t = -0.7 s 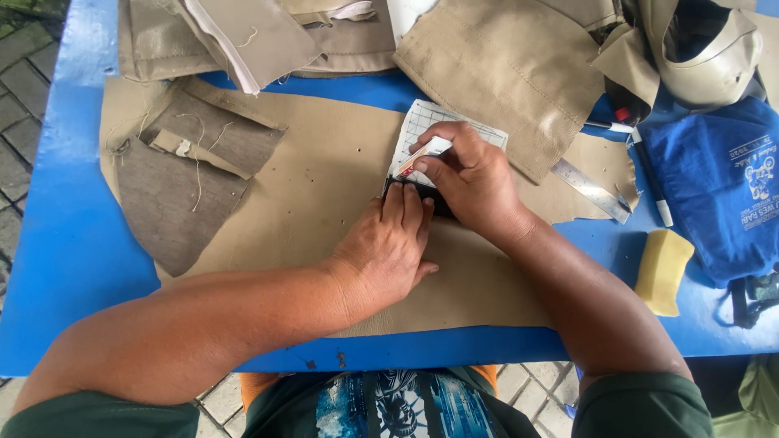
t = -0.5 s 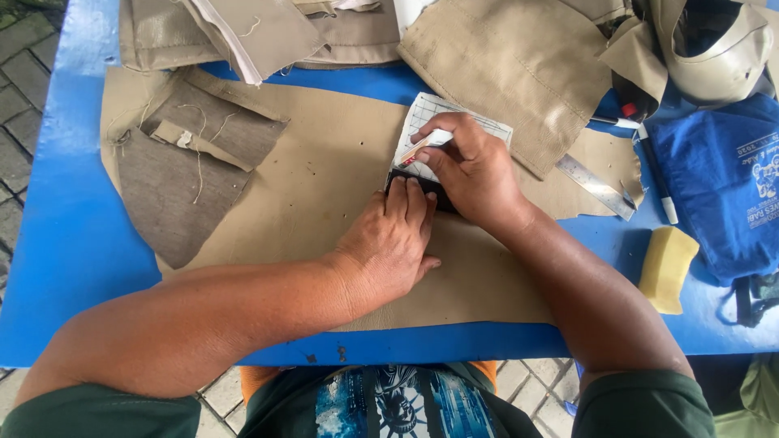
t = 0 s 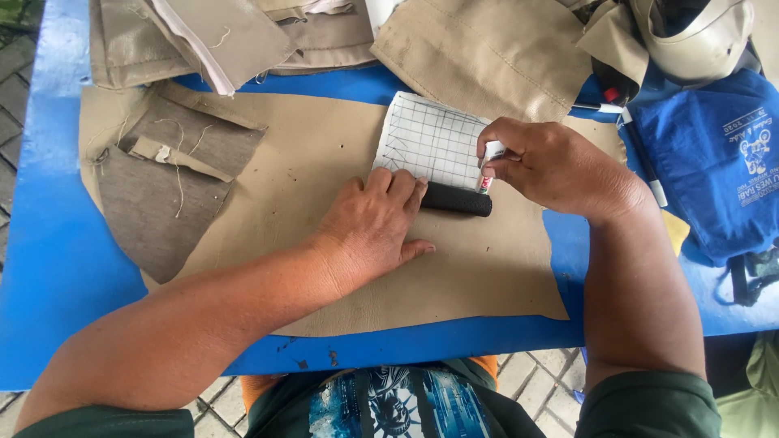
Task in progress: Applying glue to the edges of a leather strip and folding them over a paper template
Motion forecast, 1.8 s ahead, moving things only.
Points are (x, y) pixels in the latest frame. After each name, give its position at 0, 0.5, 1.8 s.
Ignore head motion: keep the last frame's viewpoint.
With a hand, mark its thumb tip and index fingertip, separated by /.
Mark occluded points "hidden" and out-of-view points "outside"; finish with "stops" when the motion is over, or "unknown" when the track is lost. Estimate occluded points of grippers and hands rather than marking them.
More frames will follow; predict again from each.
small white glue tube with red label: (491, 164) (480, 186) (484, 114)
black leather strip with grid paper backing: (441, 196) (434, 188) (433, 173)
left hand: (424, 252)/(418, 185) (405, 181)/(397, 191) (442, 266)/(434, 188)
right hand: (489, 166)/(480, 149) (463, 204)/(465, 186) (466, 141)/(472, 107)

